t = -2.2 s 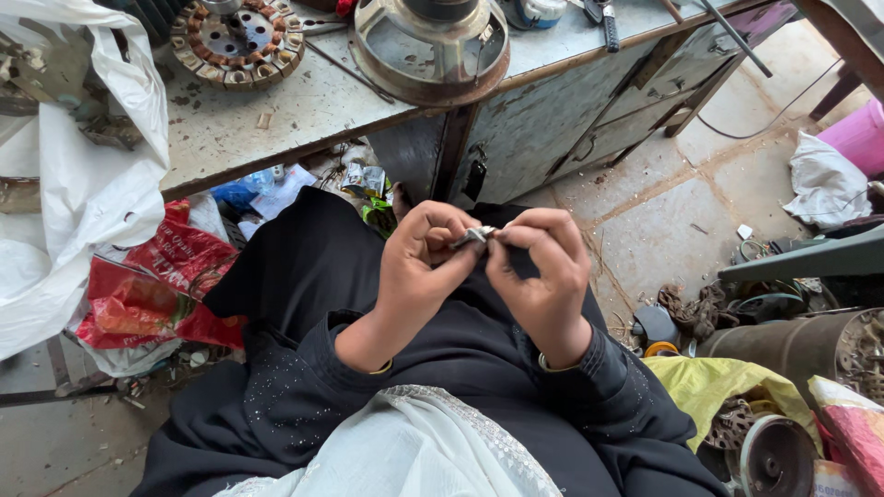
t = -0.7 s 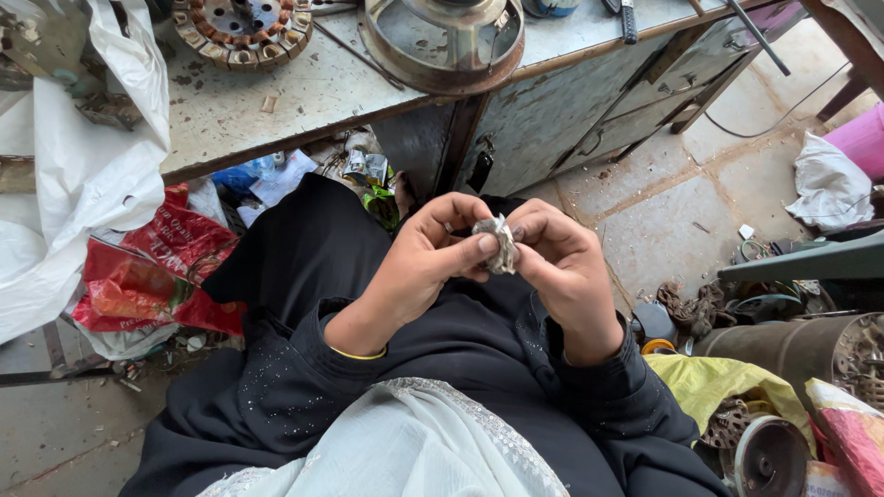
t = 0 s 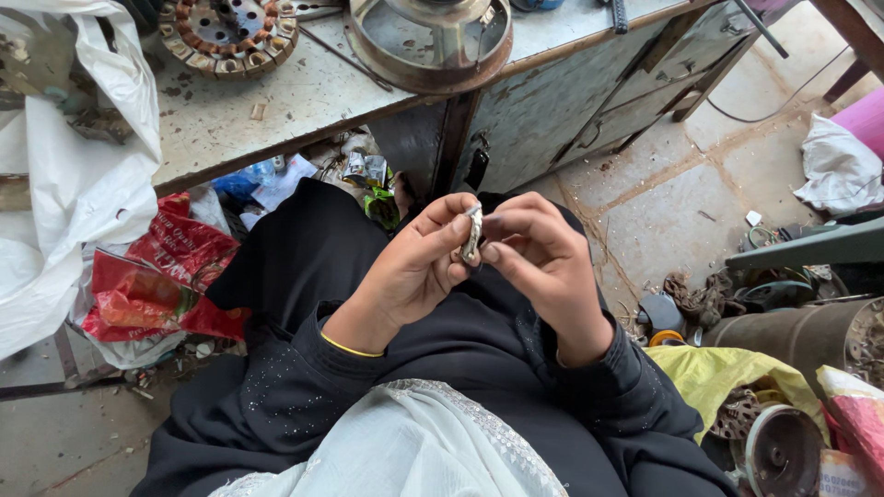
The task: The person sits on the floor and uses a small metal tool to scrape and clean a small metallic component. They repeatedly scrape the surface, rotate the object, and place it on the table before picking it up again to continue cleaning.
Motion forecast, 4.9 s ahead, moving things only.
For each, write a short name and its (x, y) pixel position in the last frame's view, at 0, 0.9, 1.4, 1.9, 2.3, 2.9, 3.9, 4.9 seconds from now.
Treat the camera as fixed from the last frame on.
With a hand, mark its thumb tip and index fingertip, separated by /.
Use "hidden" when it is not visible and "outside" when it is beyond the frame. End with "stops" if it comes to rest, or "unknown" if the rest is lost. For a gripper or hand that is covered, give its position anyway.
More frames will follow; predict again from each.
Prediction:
small crumpled metal component: (471, 236) (485, 234) (473, 237) (445, 257) (411, 259) (324, 290) (275, 324) (177, 267)
left hand: (457, 216)/(476, 206) (471, 238)/(470, 220) (469, 250)/(465, 235) (438, 262)/(441, 247) (394, 268)/(393, 249) (300, 298)/(301, 289) (267, 330)/(263, 320) (178, 273)/(179, 260)
right hand: (496, 248)/(488, 227) (502, 246)/(509, 237) (495, 243)/(492, 230) (460, 255)/(461, 241) (422, 254)/(433, 248) (355, 279)/(339, 261) (302, 307)/(294, 299) outside

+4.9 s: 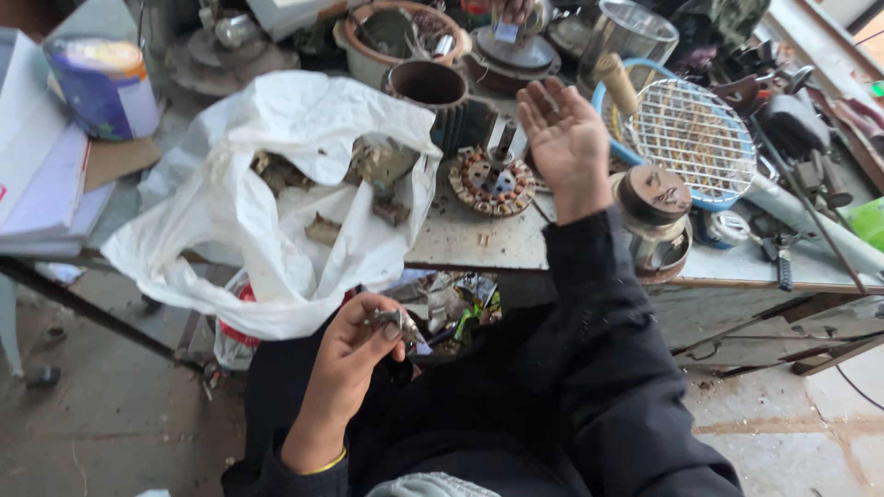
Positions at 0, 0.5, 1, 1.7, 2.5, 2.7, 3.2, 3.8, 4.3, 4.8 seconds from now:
small crumpled metal component: (395, 322) (380, 309) (386, 313) (396, 325) (396, 324) (390, 332) (361, 323) (363, 324) (372, 324) (377, 329)
folded yellow banknote: (514, 23) (529, 55) (542, 81) (536, 172) (434, 327) (430, 323) (413, 310) (414, 314) (419, 312) (424, 320)
small purple and white packet: (507, 32) (541, 74) (539, 92) (530, 187) (443, 340) (444, 338) (434, 330) (439, 320) (450, 303) (770, 247)
left hand: (395, 327)/(398, 317) (374, 312)/(376, 300) (380, 313)/(384, 306) (387, 324)/(393, 310) (424, 325)/(414, 315) (424, 335)/(412, 317) (394, 315)/(388, 308) (398, 319)/(394, 317) (400, 318)/(396, 314) (407, 325)/(404, 323)
right hand: (575, 88)/(552, 82) (577, 71)/(549, 55) (568, 89)/(548, 70) (551, 177)/(528, 164) (448, 331)/(428, 322) (445, 330)/(427, 315) (440, 329)/(425, 319) (446, 324)/(436, 314) (464, 309)/(461, 311) (770, 257)/(777, 262)

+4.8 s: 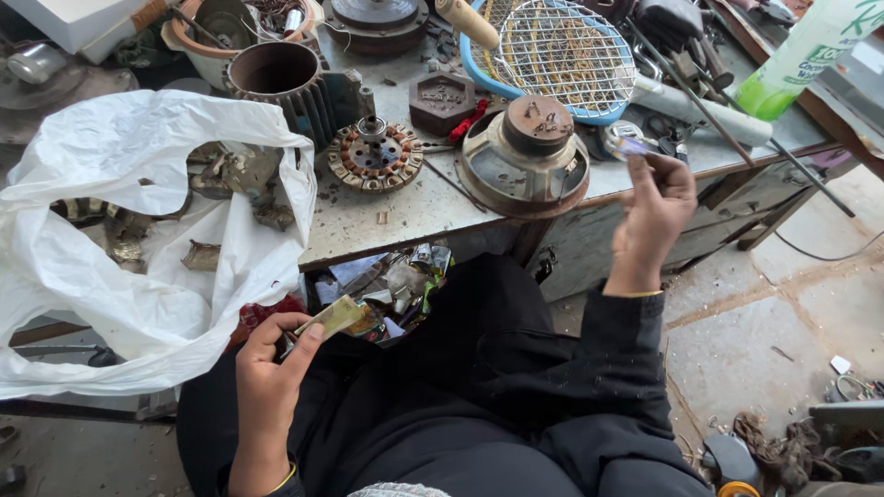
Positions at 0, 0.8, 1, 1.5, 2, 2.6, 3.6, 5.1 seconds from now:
small crumpled metal component: (287, 341) (329, 327) (339, 324) (363, 315) outside hidden hidden (359, 346)
folded yellow banknote: (333, 318) (376, 325) (370, 329) (377, 321) (71, 321) hidden hidden outside
small purple and white packet: (634, 148) (577, 175) stops
left hand: (318, 328)/(316, 327) (352, 328)/(350, 330) (359, 328)/(359, 323) (370, 321)/(370, 310) outside outside unknown
right hand: (638, 157)/(645, 159) (420, 297)/(402, 289) (383, 326)/(356, 323) (374, 311)/(358, 305) (414, 266)/(414, 233) (446, 246)/(445, 220) (396, 243)/(564, 111) (375, 354)/(370, 348)

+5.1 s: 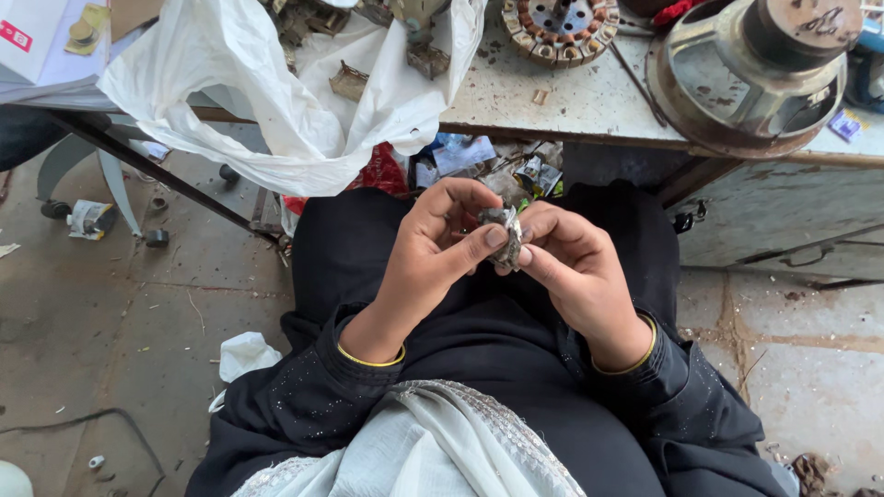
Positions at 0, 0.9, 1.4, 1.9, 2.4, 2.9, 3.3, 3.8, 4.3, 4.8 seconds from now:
small crumpled metal component: (506, 237) (514, 246) (512, 242) (516, 247) (517, 252) (503, 247) (505, 258) (533, 219) (525, 228) (498, 235)
left hand: (497, 232)/(493, 204) (503, 265)/(506, 235) (493, 249)/(502, 231) (504, 263)/(504, 238) (506, 262)/(511, 242) (493, 250)/(495, 233) (491, 239)/(498, 215) (510, 237)/(507, 217) (510, 241)/(512, 229) (479, 242)/(484, 229)
right hand: (519, 253)/(516, 245) (540, 251)/(537, 233) (549, 240)/(538, 225) (544, 257)/(540, 236) (540, 239)/(528, 239) (532, 237)/(515, 233) (531, 262)/(518, 258) (552, 227)/(549, 221) (539, 237)/(541, 226) (527, 271)/(532, 253)

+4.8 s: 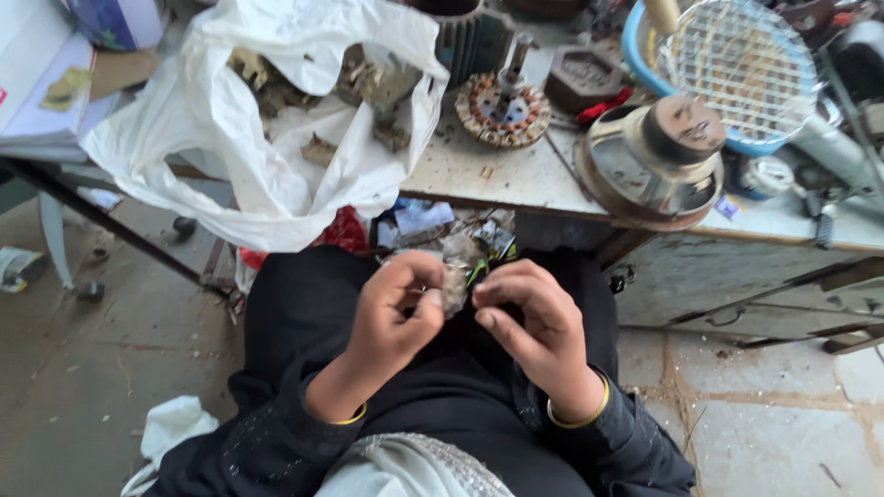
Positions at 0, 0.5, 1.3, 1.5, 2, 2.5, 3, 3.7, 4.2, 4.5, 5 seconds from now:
small crumpled metal component: (452, 289) (418, 276) (439, 275) (417, 265) (450, 261) (486, 312) (496, 308) (488, 326) (489, 290) (480, 280) (477, 299)
left hand: (436, 295)/(440, 283) (397, 271)/(401, 266) (413, 269)/(417, 263) (401, 263)/(405, 257) (430, 264)/(430, 254) (465, 319)/(462, 307) (467, 305)/(485, 298) (470, 328)/(483, 325) (464, 313)/(480, 292) (461, 303)/(472, 283) (465, 316)/(475, 298)
right hand: (476, 319)/(480, 304) outside/(487, 488) (539, 385)/(529, 374) (506, 394)/(501, 375) (512, 385)/(497, 357) (497, 311)/(492, 285) (504, 310)/(502, 285) (496, 321)/(492, 301) (494, 289)/(504, 266) (478, 290)/(482, 274) (482, 282)/(482, 277)

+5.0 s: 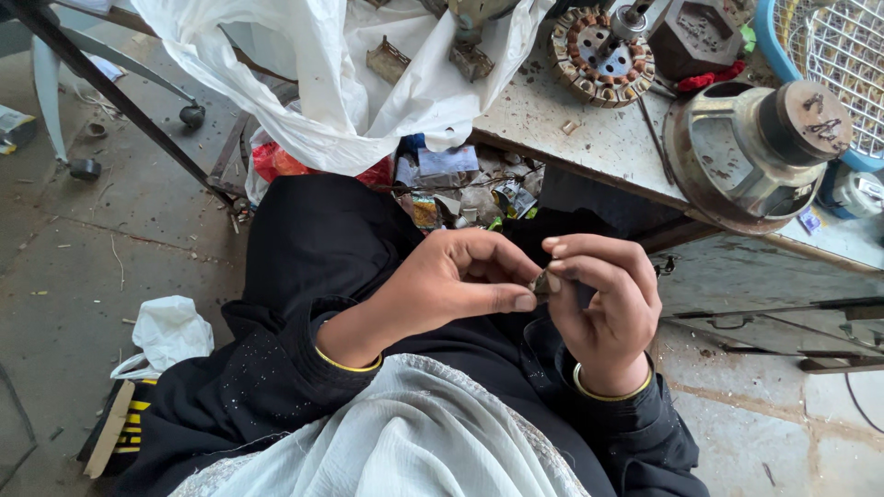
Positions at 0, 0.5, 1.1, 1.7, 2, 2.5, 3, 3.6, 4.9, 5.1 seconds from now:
small crumpled metal component: (543, 282) (547, 270) (558, 288) (574, 314) (581, 300) (553, 285) (563, 275) (554, 262) (541, 250) (543, 249)
left hand: (525, 298)/(537, 278) (518, 290)/(528, 276) (533, 309)/(542, 291) (546, 335)/(551, 318) (547, 340)/(543, 317) (554, 304)/(558, 269) (548, 291)/(559, 266) (540, 263)/(546, 263) (542, 268)/(536, 246) (537, 261)/(537, 244)
right hand: (554, 264)/(560, 260) (538, 282)/(547, 268) (566, 284)/(587, 268) (576, 325)/(578, 309) (585, 309)/(600, 276) (569, 271)/(569, 266) (578, 266)/(588, 253) (579, 263)/(590, 248) (553, 251)/(567, 246) (559, 250)/(574, 246)

